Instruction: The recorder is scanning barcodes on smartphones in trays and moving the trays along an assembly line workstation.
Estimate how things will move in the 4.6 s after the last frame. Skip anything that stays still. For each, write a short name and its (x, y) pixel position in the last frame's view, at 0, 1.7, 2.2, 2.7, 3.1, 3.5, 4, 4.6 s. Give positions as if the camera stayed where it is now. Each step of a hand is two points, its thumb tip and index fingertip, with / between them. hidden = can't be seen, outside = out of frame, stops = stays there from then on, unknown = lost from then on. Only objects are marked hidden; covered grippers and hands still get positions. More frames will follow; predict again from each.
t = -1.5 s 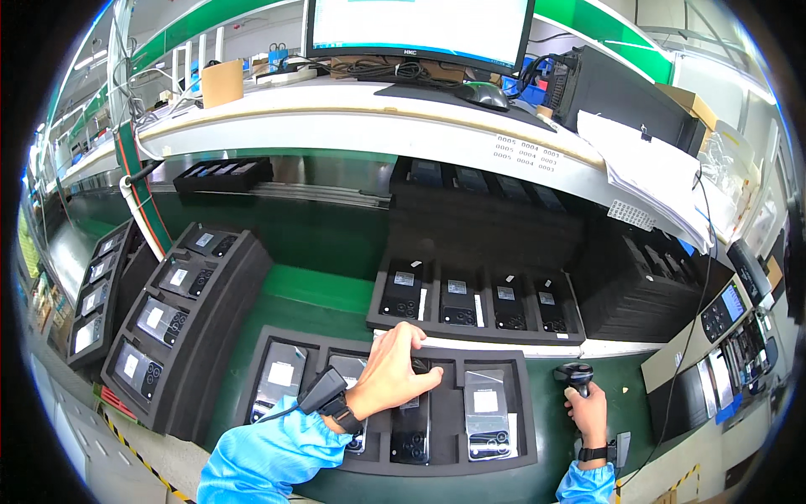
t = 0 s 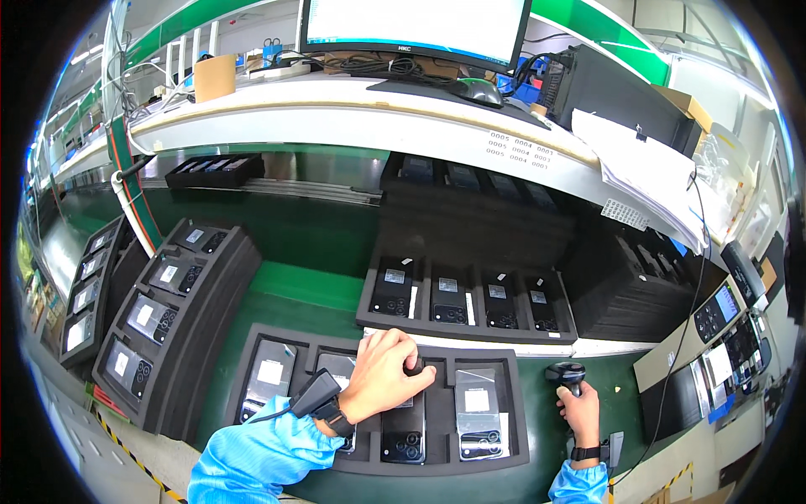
black handheld barcode scanner: (568, 381) (563, 399) (563, 399) (578, 393) (581, 383) (484, 398) (396, 437) (592, 405)
dark smartphone in plastic film: (403, 418) (413, 415) (397, 417) (429, 416) (421, 417) (468, 419) stops
dark smartphone in plastic film: (335, 378) (335, 378) (335, 378) (335, 378) (335, 378) (335, 378) (335, 378) (344, 406)
left hand: (428, 374)/(405, 368) (440, 362)/(436, 335) (424, 365)/(416, 356) (443, 369)/(444, 365) (434, 357)/(432, 346) (346, 338)/(336, 336) (356, 348)/(340, 340) (355, 349)/(342, 342)

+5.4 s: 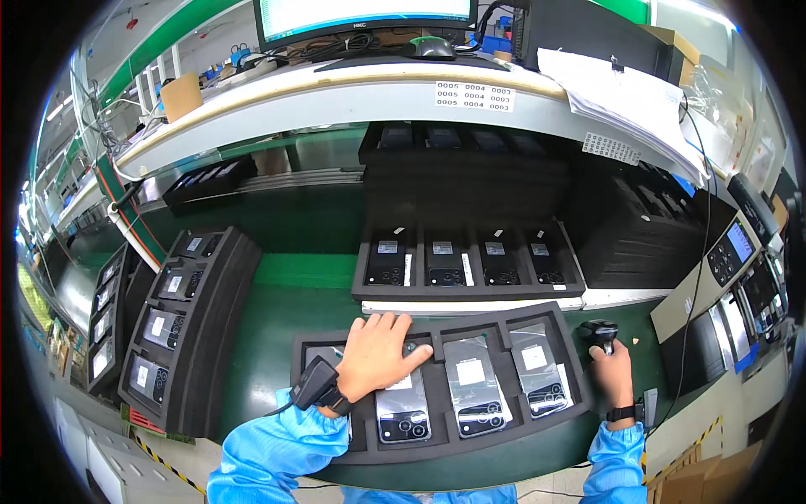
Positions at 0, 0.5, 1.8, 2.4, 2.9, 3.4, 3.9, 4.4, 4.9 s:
black handheld barcode scanner: (602, 340) (597, 332) (597, 333) (598, 331) (602, 349) (602, 349) (602, 349) (602, 349) (502, 380)
white printed label: hidden hidden hidden hidden (727, 308) (713, 329) (431, 400) (438, 416) hidden
left hand: (420, 347)/(402, 326) (418, 348)/(401, 325) (420, 346)/(406, 324) (417, 345)/(400, 337) (402, 343)/(402, 319) (398, 339)/(408, 304) (402, 333)/(419, 293) (428, 343)/(426, 314) (342, 341)/(337, 328)
right hand: (594, 350)/(597, 350) (591, 343)/(594, 343) (592, 344)/(594, 345) (593, 343)/(595, 344) (704, 307)/(703, 305) (698, 324)/(692, 333) (442, 427)/(456, 436) (604, 364)/(628, 341) (520, 380)/(492, 371)

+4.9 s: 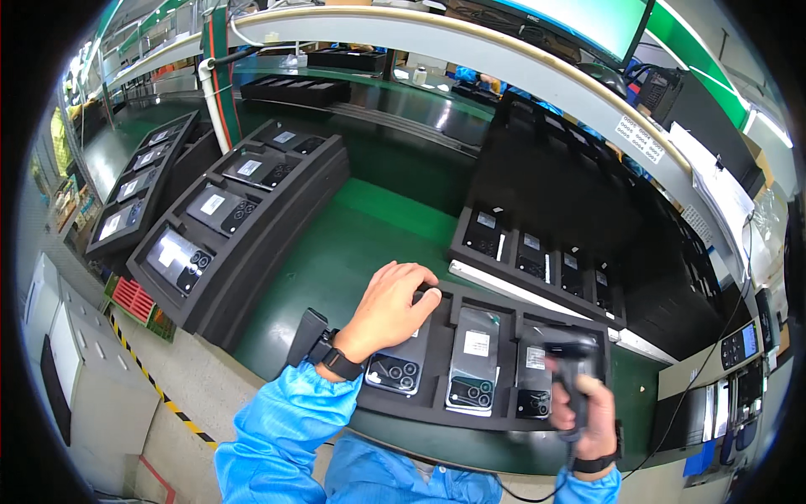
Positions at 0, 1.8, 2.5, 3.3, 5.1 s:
black handheld barcode scanner: (569, 372) (618, 378) stops
left hand: (435, 292)/(429, 278) (428, 311)/(432, 279) (422, 307)/(422, 287) unknown
right hand: (580, 377)/(551, 365) (611, 383)/(619, 382) (611, 382)/(617, 385) (611, 382)/(619, 383) (691, 402)/(687, 406)

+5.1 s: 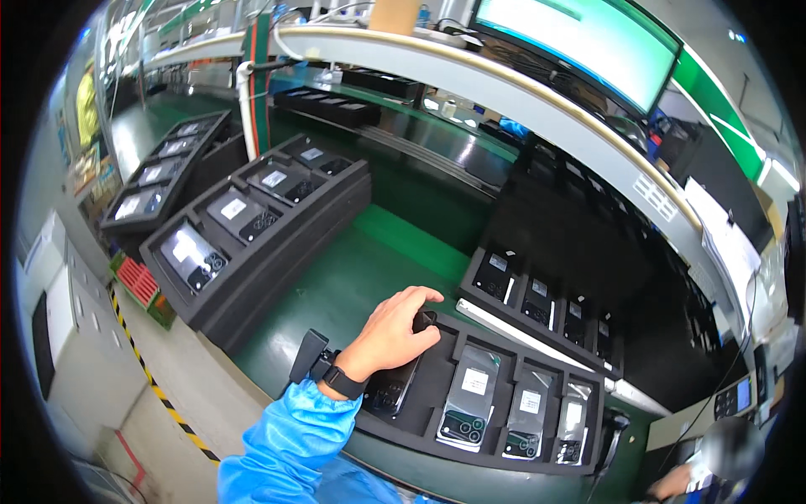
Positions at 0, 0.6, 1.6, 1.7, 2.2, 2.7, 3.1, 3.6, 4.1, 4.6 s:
black handheld barcode scanner: (613, 437) (613, 437) (613, 437) (613, 437) (613, 437) (613, 437) (596, 452) (597, 442) (609, 421) (612, 421)
black foam tray of phones: (495, 397) (495, 397) (507, 393) (530, 369) (562, 304) (568, 309) stops
dark smartphone in plastic film: (529, 411) (529, 411) (543, 411) (573, 387) (587, 316) (594, 316) stops
dark smartphone in plastic film: (470, 396) (470, 396) (477, 386) (502, 360) (543, 287) (557, 291) stops
dark smartphone in plastic film: (395, 378) (396, 371) (417, 351) (436, 326) (504, 259) (514, 264) stops
blue smartphone in plastic film: hidden hidden hidden hidden (560, 425) (560, 425) (560, 425) (560, 425) (537, 421) (539, 425)
white printed label: hidden (421, 385) (424, 389) (445, 366) (515, 278) (528, 283) stops
left hand: (432, 329)/(436, 298) (430, 322)/(440, 280) (344, 351)/(346, 315) (361, 331)/(359, 290) (481, 238)/(479, 232) (474, 328)/(480, 317) (463, 338)/(466, 332) (443, 316)/(445, 309) (553, 406)/(563, 383) (563, 404)/(564, 385)
right hand: (688, 458)/(684, 462) (429, 405)/(436, 418) (605, 460)/(616, 457) (628, 442)/(640, 435) (625, 355)/(630, 357) (618, 444)/(644, 435) (584, 449)/(577, 451) (581, 444)/(581, 441) (596, 427)/(599, 427) (603, 426)/(606, 425)

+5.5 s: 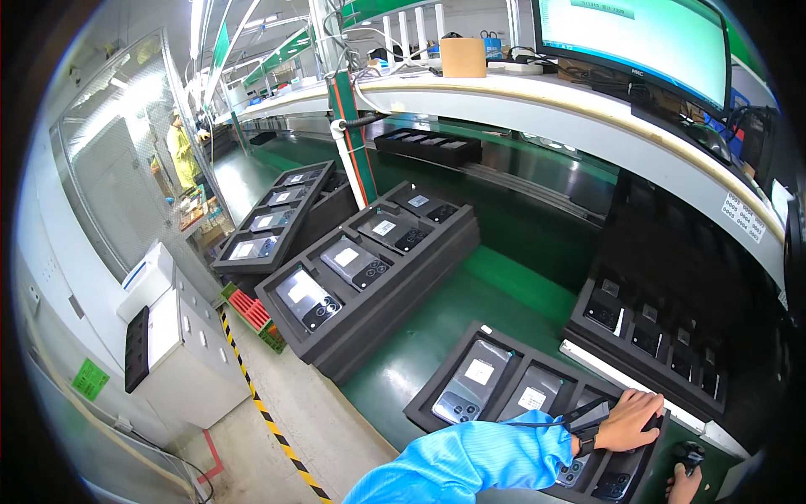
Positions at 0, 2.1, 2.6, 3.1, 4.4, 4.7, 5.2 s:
black handheld barcode scanner: (689, 460) (686, 472) (686, 472) (686, 472) (687, 467) (630, 465) (631, 474)
blue smartphone in plastic film: (621, 469) (624, 470) (645, 463) (642, 460) (655, 438) stops
left hand: (649, 431)/(653, 412) (658, 435)/(660, 418) (637, 429)/(638, 411) (627, 422)/(629, 405) (604, 412)/(607, 393) (599, 405)/(602, 389) (596, 418)/(608, 403)

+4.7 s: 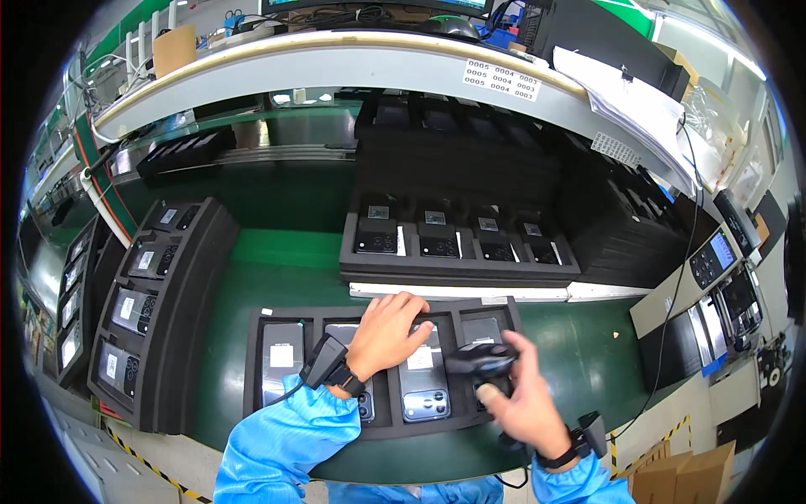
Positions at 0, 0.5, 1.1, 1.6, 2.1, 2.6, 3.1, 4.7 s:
black handheld barcode scanner: (491, 375) (505, 382) (581, 331) (582, 330) (580, 333) (579, 331) (578, 330) (585, 332)
left hand: (428, 328)/(423, 311) (434, 341)/(439, 320) (444, 341)/(438, 324) (431, 332)/(428, 288) (431, 336)/(425, 271) (433, 333)/(419, 265) (433, 335)/(424, 273) (447, 325)/(442, 278)
right hand: (485, 390)/(509, 337) (498, 398)/(514, 354) (576, 343)/(591, 314) stops

